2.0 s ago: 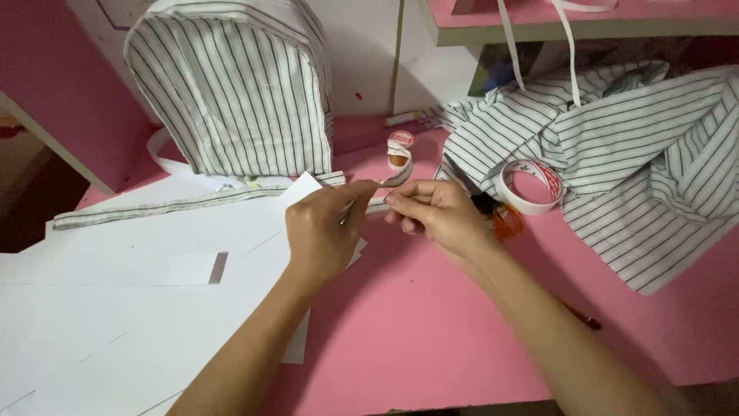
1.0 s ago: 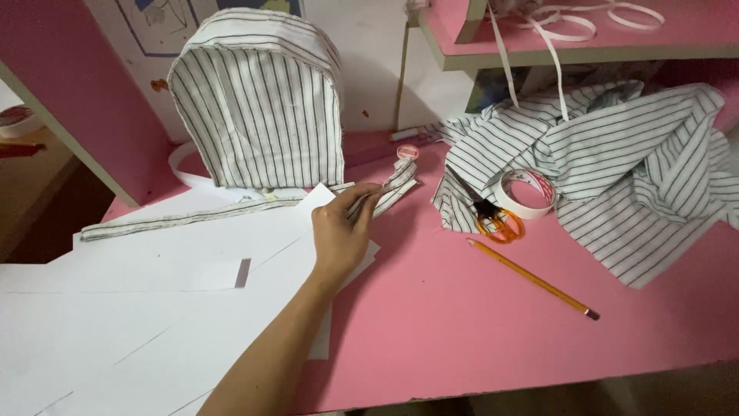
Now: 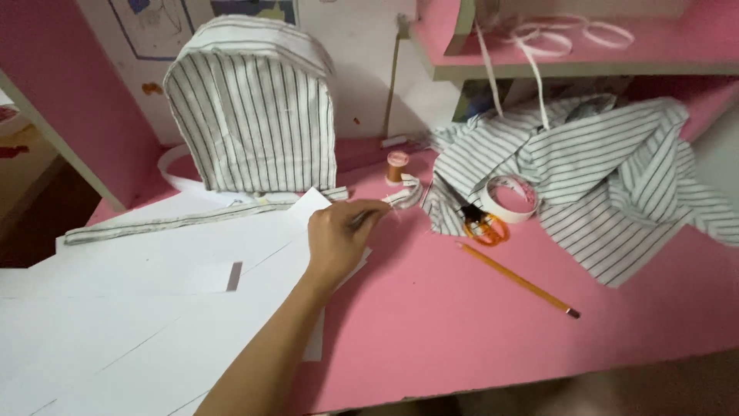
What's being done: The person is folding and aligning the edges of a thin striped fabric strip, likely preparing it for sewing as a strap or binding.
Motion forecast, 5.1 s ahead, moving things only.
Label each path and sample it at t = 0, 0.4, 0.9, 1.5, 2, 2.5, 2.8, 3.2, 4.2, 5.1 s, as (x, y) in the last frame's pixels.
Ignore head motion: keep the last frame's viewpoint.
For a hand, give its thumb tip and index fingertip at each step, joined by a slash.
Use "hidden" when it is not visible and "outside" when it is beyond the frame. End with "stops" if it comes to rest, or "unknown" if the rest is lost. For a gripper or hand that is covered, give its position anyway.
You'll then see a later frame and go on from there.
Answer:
thin striped fabric strip: (391, 201) (379, 192) (404, 229) (382, 216) (354, 193) (323, 188) (350, 189) (373, 194) (377, 198) (391, 208)
left hand: (379, 212)/(387, 209) (372, 212)/(388, 208) (396, 231)/(398, 225) (377, 224)/(377, 216) (379, 211)/(363, 178) (329, 173)/(334, 178) (354, 188)/(354, 190) (375, 195)/(377, 186) (376, 196)/(380, 188) (389, 206)/(396, 206)
right hand: (511, 292)/(514, 257) (391, 206)/(391, 209) (432, 165)/(433, 169) (454, 157)/(454, 162) (431, 179)/(431, 171) (393, 209)/(390, 202) (382, 217)/(376, 210) (388, 209)/(379, 203) (395, 214)/(381, 205) (391, 214)/(384, 213)

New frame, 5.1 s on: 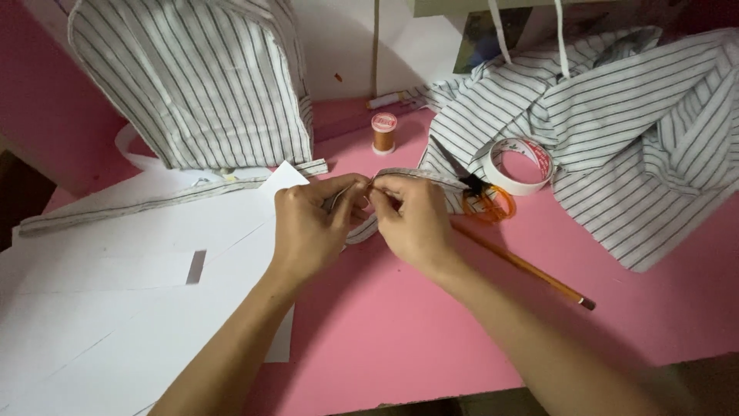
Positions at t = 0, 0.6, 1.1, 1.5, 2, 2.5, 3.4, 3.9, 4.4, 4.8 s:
thin striped fabric strip: (367, 187) (365, 175) (363, 182) (357, 184) (353, 181) (356, 170) (345, 162) (348, 166) (372, 175) (374, 173)
left hand: (361, 186)/(370, 186) (373, 185)/(362, 167) (358, 183)/(363, 181) (356, 182)/(359, 185) (351, 181)/(354, 179) (361, 177)/(349, 160) (338, 174)/(345, 162) (345, 174)/(353, 158) (356, 197)/(370, 180) (381, 184)/(372, 172)
right hand: (368, 194)/(360, 193) (377, 178)/(371, 193) (384, 179)/(371, 187) (382, 179)/(368, 191) (375, 184)/(375, 205) (373, 182)/(364, 189) (371, 183)/(355, 172) (372, 183)/(358, 175) (374, 183)/(366, 193) (383, 171)/(375, 177)

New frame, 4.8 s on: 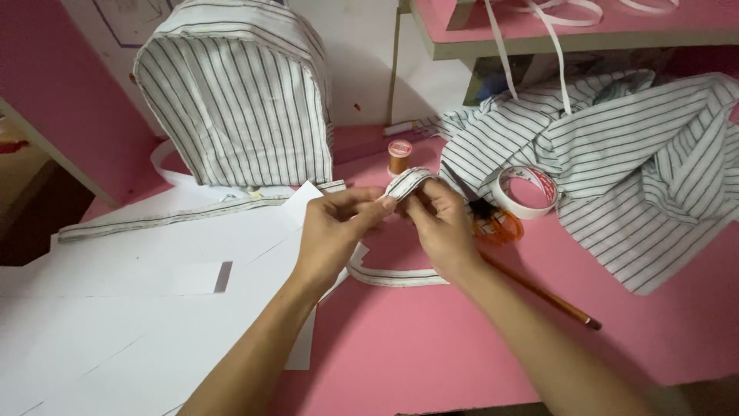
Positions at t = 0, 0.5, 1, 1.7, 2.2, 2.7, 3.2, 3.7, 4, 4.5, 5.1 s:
thin striped fabric strip: (391, 194) (386, 200) (371, 188) (383, 210) (340, 185) (352, 194) (364, 201) stops
left hand: (399, 204)/(391, 194) (376, 201)/(381, 193) (362, 197)/(366, 199) (380, 206)/(387, 208) (336, 187)/(344, 191) (356, 192)/(358, 190) (377, 201)/(381, 194) stops
right hand: (400, 193)/(392, 199) (397, 201)/(398, 203) (397, 195)/(398, 189) (392, 196)/(393, 202) (426, 171)/(418, 171) (403, 194)/(397, 190) (393, 211)/(381, 211) stops

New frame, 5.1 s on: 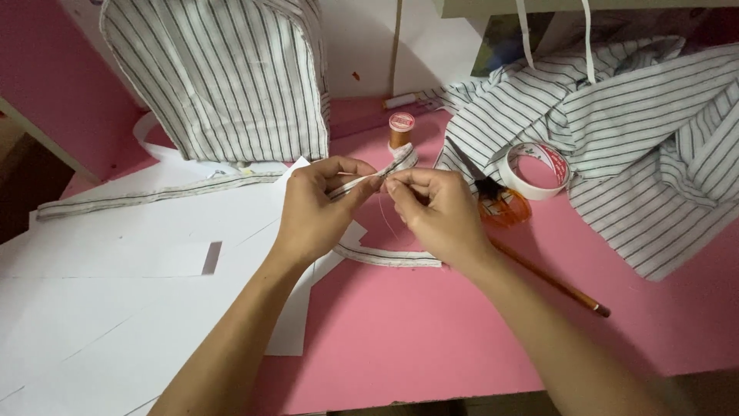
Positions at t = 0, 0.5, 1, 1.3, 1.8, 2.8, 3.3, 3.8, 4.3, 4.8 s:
thin striped fabric strip: (363, 181) (361, 182) (365, 182) (366, 186) (384, 187) (375, 176) (396, 216) (383, 226) (363, 191) (330, 159)
left hand: (380, 181)/(381, 174) (379, 180)/(381, 173) (379, 181)/(382, 175) (380, 184)/(384, 179) (379, 191)/(396, 185) (362, 181)/(371, 178) (385, 214)/(391, 210) (381, 227)/(389, 224) (361, 196)/(364, 166) (344, 152)/(344, 148)
right hand: (395, 185)/(380, 191) (392, 184)/(376, 188) (391, 183)/(381, 184) (392, 185)/(380, 188) (401, 186)/(389, 198) (419, 152)/(427, 123) (502, 117)/(493, 132) (491, 121)/(479, 127) (428, 159)/(417, 156) (394, 179)/(393, 179)

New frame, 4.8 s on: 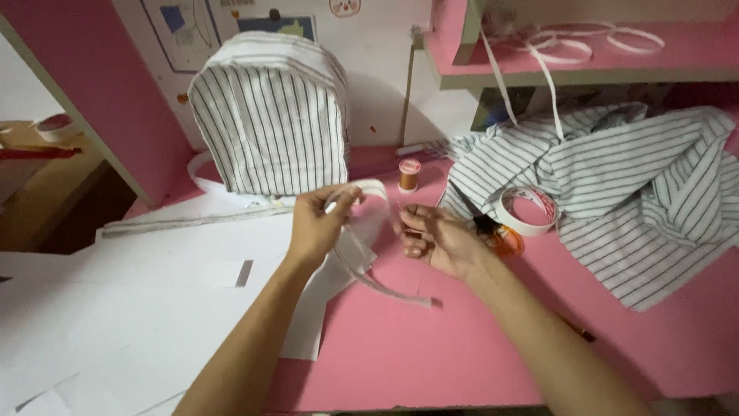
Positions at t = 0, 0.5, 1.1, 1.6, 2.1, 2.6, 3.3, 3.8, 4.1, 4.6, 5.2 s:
thin striped fabric strip: (346, 196) (340, 189) (374, 211) (373, 209) (373, 212) (372, 215) (386, 220) (386, 215) (390, 220) (386, 225) (387, 232)
left hand: (359, 191)/(359, 189) (345, 188)/(343, 189) (374, 214)/(375, 208) (373, 213)/(373, 202) (374, 214)/(376, 202) (376, 217)/(380, 209) (386, 222)/(394, 213) (395, 222)/(387, 207) (391, 222)/(388, 216) (385, 227)/(386, 223) (384, 230)/(386, 226)
right hand: (399, 215)/(398, 215) (402, 209)/(399, 207) (396, 219)/(386, 216) (397, 225)/(384, 217) (398, 228)/(383, 219) (395, 229)/(383, 224) (396, 221)/(387, 222) (407, 220)/(406, 229) (406, 224)/(407, 235) (408, 226)/(410, 238) (419, 234)/(409, 237)

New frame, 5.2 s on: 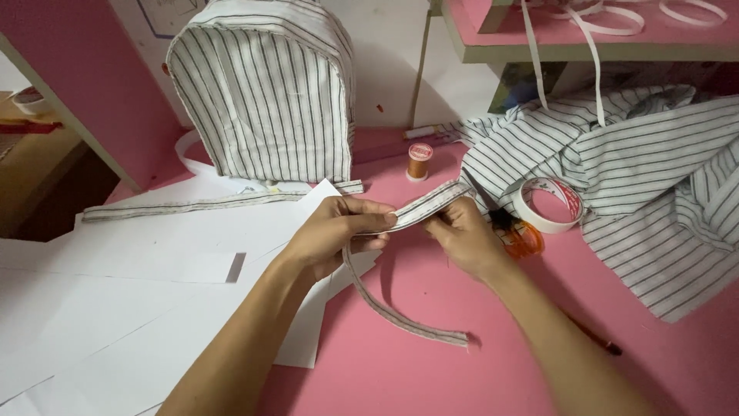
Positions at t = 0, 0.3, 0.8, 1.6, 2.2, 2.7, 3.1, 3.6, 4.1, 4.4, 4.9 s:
thin striped fabric strip: (394, 222) (393, 227) (393, 220) (381, 231) (379, 231) (378, 225) (381, 229) (390, 225) (392, 222) (395, 220) (391, 210)
left hand: (392, 220)/(394, 215) (389, 224)/(391, 218) (393, 219)/(392, 209) (393, 211)/(398, 213) (392, 218)/(389, 228) (393, 209)/(390, 219) (397, 214)/(397, 216) (401, 210)/(403, 210) (407, 208)/(402, 204) (401, 209)/(403, 219) (395, 199)/(399, 201)
right hand: (429, 224)/(418, 228) (418, 225)/(403, 224) (411, 221)/(408, 225) (410, 224)/(418, 227) (408, 230)/(415, 237) (407, 231)/(415, 232) (408, 226)/(419, 221) (408, 213)/(418, 215) (409, 215)/(418, 215) (415, 204)/(418, 206) (414, 198)/(418, 188)

